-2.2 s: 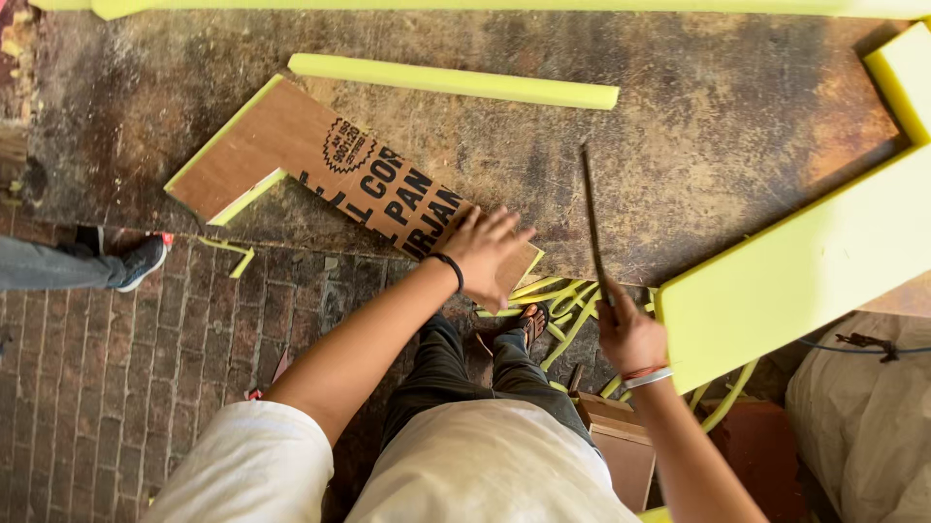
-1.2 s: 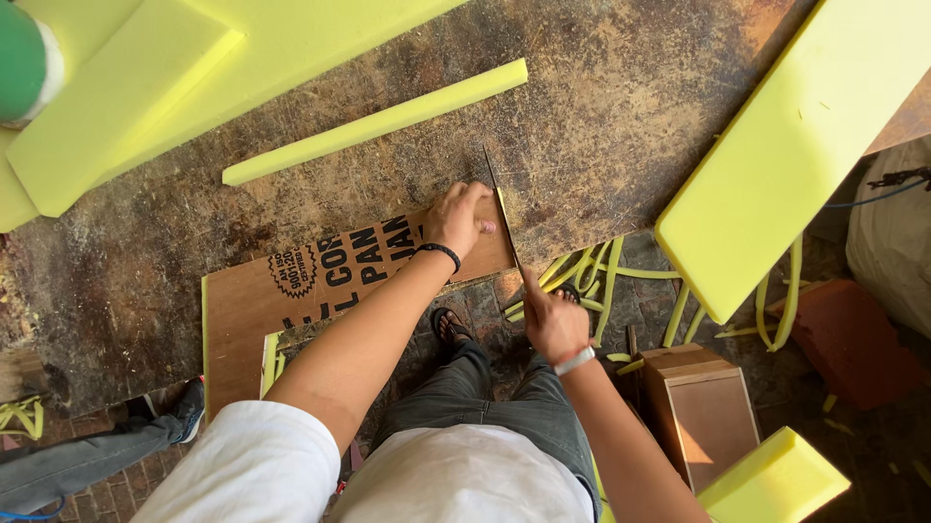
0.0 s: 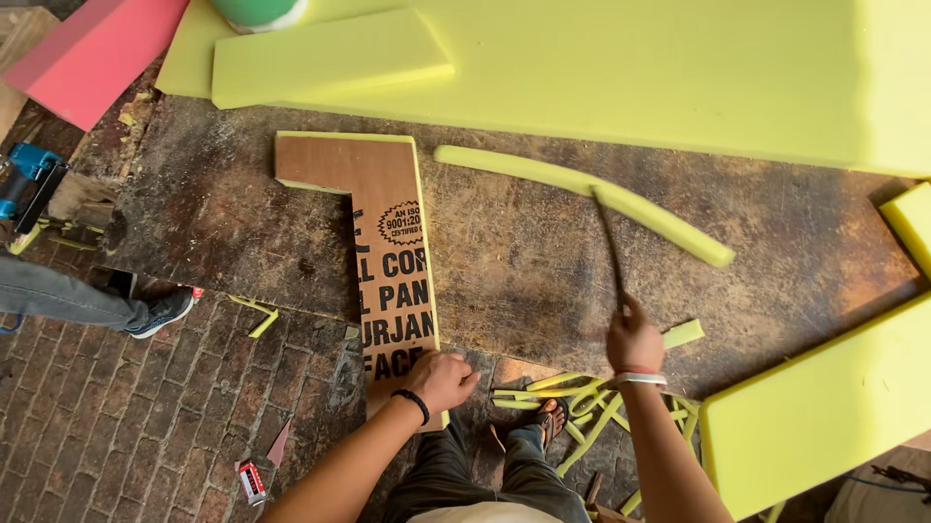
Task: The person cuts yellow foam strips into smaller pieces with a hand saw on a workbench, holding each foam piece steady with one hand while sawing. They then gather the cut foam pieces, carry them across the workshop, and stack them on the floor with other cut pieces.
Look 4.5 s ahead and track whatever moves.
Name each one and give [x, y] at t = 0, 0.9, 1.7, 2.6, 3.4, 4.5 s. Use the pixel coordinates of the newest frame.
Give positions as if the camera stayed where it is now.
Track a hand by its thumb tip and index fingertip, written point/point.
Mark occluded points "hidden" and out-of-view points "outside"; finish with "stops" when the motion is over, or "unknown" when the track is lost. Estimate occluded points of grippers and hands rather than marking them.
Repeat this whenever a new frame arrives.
L-shaped plywood panel with yellow foam: [390, 240] [379, 303] [410, 295] [414, 316] [442, 328] [442, 328]
metal hand saw blade: [610, 247] [563, 258] [549, 206] [638, 373] outside [778, 267]
long thick yellow foam strip: [589, 186] [775, 205] stops
small ragged yellow foam offcut: [681, 334] [696, 352] stops
flat yellow foam strip: hidden [538, 269] [538, 269] [538, 269] outside hidden
left hand: [479, 372]/[459, 384] [380, 362]/[412, 287] [483, 328]/[497, 264] [494, 333]/[509, 254] [553, 330]/[557, 308] [557, 339]/[558, 319]
right hand: [617, 318]/[624, 298] [548, 332]/[563, 309] [530, 279]/[543, 253] [562, 449]/[590, 431] [868, 359]/[856, 348] [762, 310]/[750, 308]

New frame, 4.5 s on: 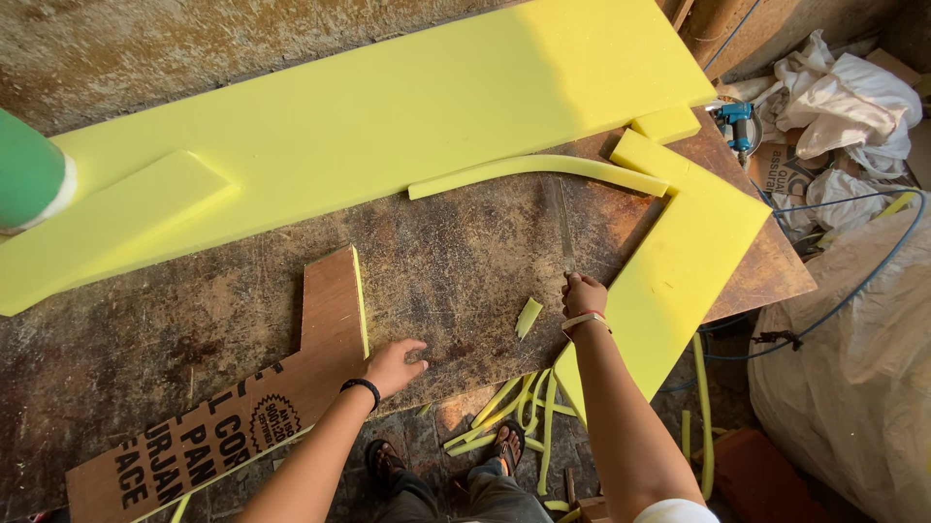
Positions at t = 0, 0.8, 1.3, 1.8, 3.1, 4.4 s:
L-shaped plywood panel with yellow foam: [262, 414] [263, 416] [285, 401] [277, 396] [363, 407] [379, 453]
metal hand saw blade: [564, 225] [695, 254] [534, 318] [561, 319] [522, 467] [410, 503]
left hand: [426, 365]/[424, 347] [373, 356]/[319, 323] [402, 381]/[337, 338] [414, 401]/[380, 322] [450, 408]/[457, 360] [439, 386]/[445, 345]
right hand: [572, 262]/[564, 264] [659, 325]/[650, 323] [540, 382]/[538, 384] [548, 387]/[548, 391] outside outside

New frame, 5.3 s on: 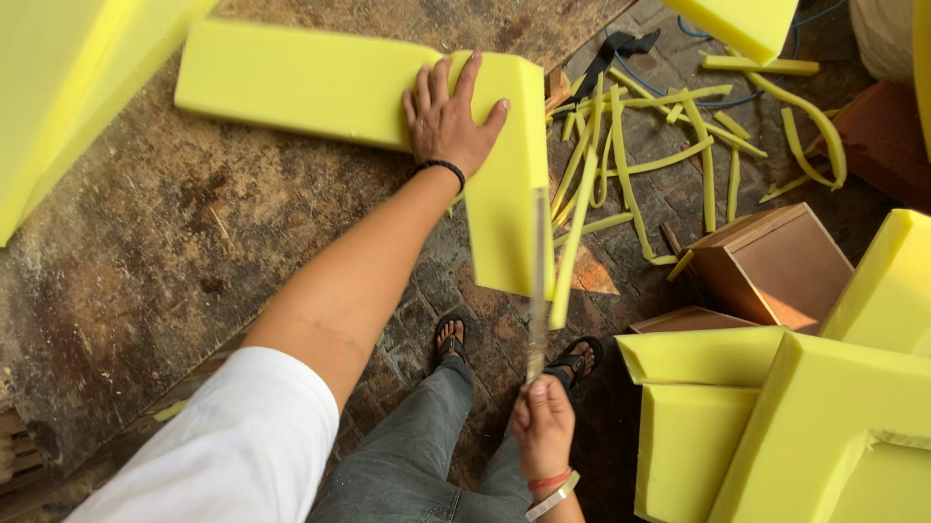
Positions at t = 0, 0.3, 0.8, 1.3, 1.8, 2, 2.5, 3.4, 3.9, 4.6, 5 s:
L-shaped plywood panel with yellow foam: [386, 94] [327, 169] [352, 134] [348, 142] [348, 211] [398, 225] [403, 220] [398, 226] [404, 221] [409, 206] [401, 218]
metal hand saw blade: [538, 283] [608, 228] [600, 139] [524, 219] [559, 196] [648, 151] [649, 115] [521, 169] [518, 132] [475, 184] [442, 233]
left hand: [500, 107]/[473, 55] [473, 106]/[441, 55] [509, 109]/[493, 62] [509, 113]/[494, 68] [422, 133]/[417, 74] [459, 141]/[447, 82] [468, 136]/[455, 77] [473, 135]/[461, 74] [476, 133]/[464, 73] [479, 109]/[478, 56] [456, 133]/[456, 79]
right hand: [537, 381]/[526, 392] [578, 320]/[566, 326] [542, 233]/[527, 239] [488, 276]/[476, 281] [498, 267]/[488, 269] [549, 230]/[540, 232] [541, 212]/[530, 219] [483, 231]/[476, 239] [485, 231]/[478, 238] [447, 258]/[438, 261] [414, 299]/[406, 304]

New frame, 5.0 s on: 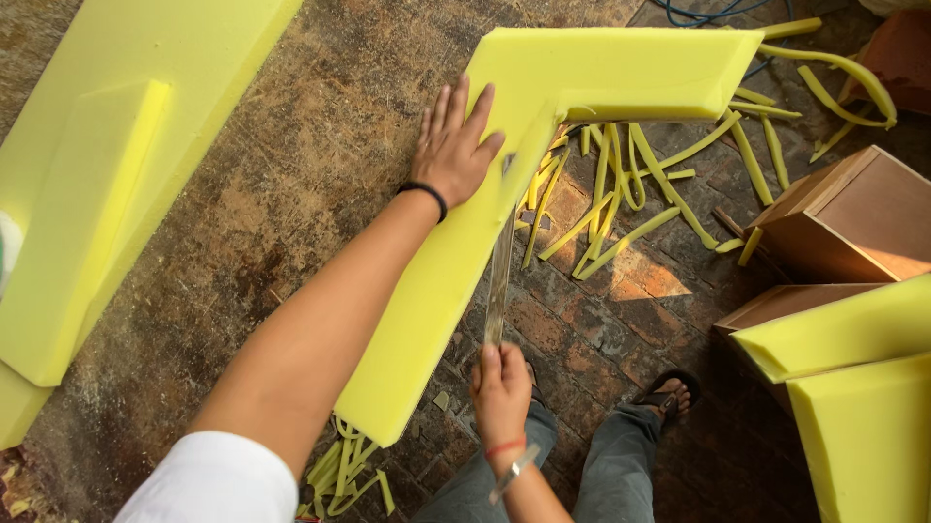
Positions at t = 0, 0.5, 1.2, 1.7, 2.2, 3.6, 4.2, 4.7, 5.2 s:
L-shaped plywood panel with yellow foam: [458, 247] [449, 180] [457, 225] [463, 227] [459, 181] [369, 242] [353, 266] [346, 269] [343, 266]
metal hand saw blade: [502, 254] [478, 239] [428, 409] [420, 408] [486, 342] [662, 266] [590, 279] [564, 267] [532, 364]
long thin yellow foam trimming: hidden hidden hidden [480, 279] [480, 279] [853, 225] hidden hidden hidden
left hand: [499, 144]/[486, 93] [433, 237]/[416, 187] [431, 219]/[427, 176] [455, 221]/[438, 171] [443, 240]/[422, 197] [443, 295]/[419, 248] [454, 276]/[415, 229] [443, 275]/[406, 230] [446, 272]/[409, 228]
right hand: [488, 332]/[481, 340] [469, 346]/[465, 357] [418, 468]/[412, 473] [398, 504]/[393, 514] [436, 438]/[428, 441] [637, 349]/[624, 347] [579, 393]/[571, 397] [545, 401]/[535, 403] [518, 467]/[509, 474]

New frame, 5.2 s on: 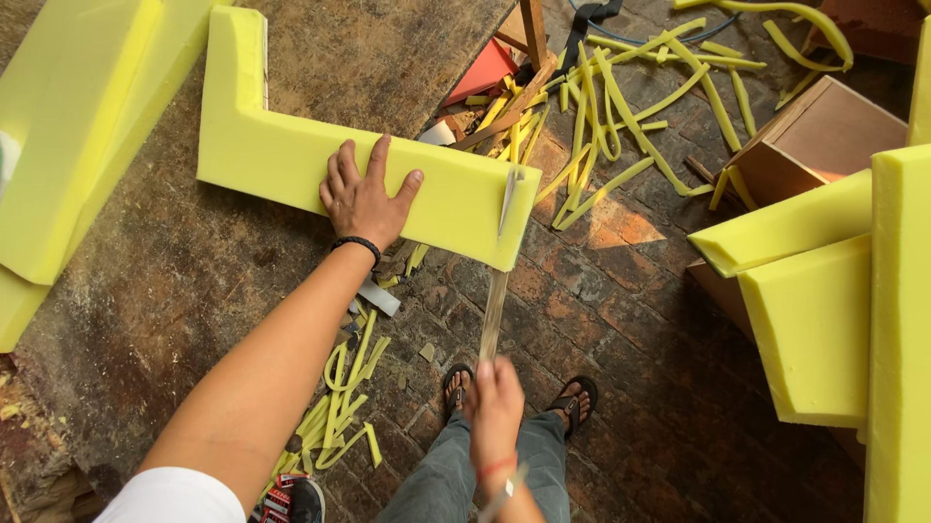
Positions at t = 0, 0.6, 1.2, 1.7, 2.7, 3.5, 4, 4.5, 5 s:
L-shaped plywood panel with yellow foam: [320, 167] [319, 175] [403, 176] [408, 171] [417, 162] [402, 158] [396, 165] [410, 160] [404, 185]
metal hand saw blade: [500, 269] [593, 116] [556, 35] [529, 40] [463, 102] [439, 126] [411, 221] [377, 332] [553, 289]
long thin yellow foam trimming: hidden hidden hidden hidden hidden hidden hidden [445, 183] [582, 184]
left hand: [418, 176]/[383, 137] [430, 193]/[410, 118] [476, 80]/[427, 24] [463, 99]/[416, 41] [439, 67]/[416, 34] [383, 192]/[372, 139] [384, 189]/[376, 141] [372, 179]/[384, 141] [402, 226]/[374, 162]
right hand: [487, 362]/[479, 370] [542, 218]/[533, 227] [540, 130]/[529, 141] [502, 127]/[492, 137] [442, 210]/[437, 222] [421, 249]/[414, 263] [387, 325]/[383, 336] [369, 391]/[369, 403] [533, 382]/[526, 394]

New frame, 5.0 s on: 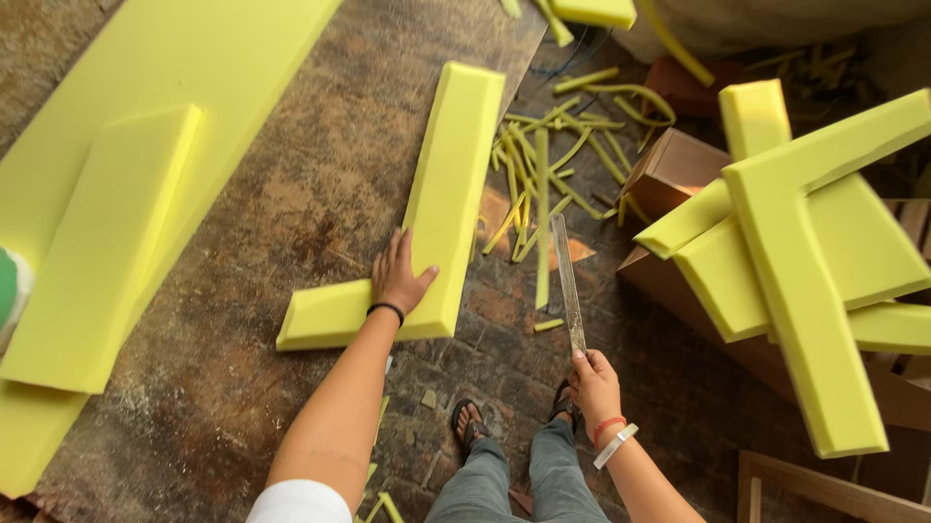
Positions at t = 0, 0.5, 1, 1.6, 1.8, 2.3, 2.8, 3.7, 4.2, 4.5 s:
L-shaped plywood panel with yellow foam: [436, 232] [439, 245] [410, 167] [387, 176] [384, 183] [385, 187] [392, 175] [411, 186] [401, 205] [403, 201]
metal hand saw blade: [567, 283] [587, 265] [600, 167] [588, 25] [624, 10] [648, 5] [502, 30] [646, 108] [551, 73] [495, 55]
long thin yellow foam trimming: [543, 218] [496, 245] [496, 245] hidden hidden hidden hidden hidden hidden hidden
left hand: [439, 265]/[409, 219] [469, 304]/[445, 253] [446, 208]/[420, 154] [446, 198]/[396, 167] [453, 207]/[397, 174] [455, 222]/[396, 181] [455, 207]/[402, 167] [450, 193]/[403, 154] [444, 210]/[394, 166] [441, 218]/[375, 178]
right hand: [572, 353]/[569, 364] [606, 338]/[603, 349] [613, 226]/[613, 235] [635, 78]/[641, 84] [664, 67]/[668, 73] [675, 64]/[677, 74] [550, 69]/[547, 79] [655, 148]/[651, 148] [587, 116]/[583, 119] [548, 97]/[544, 101]

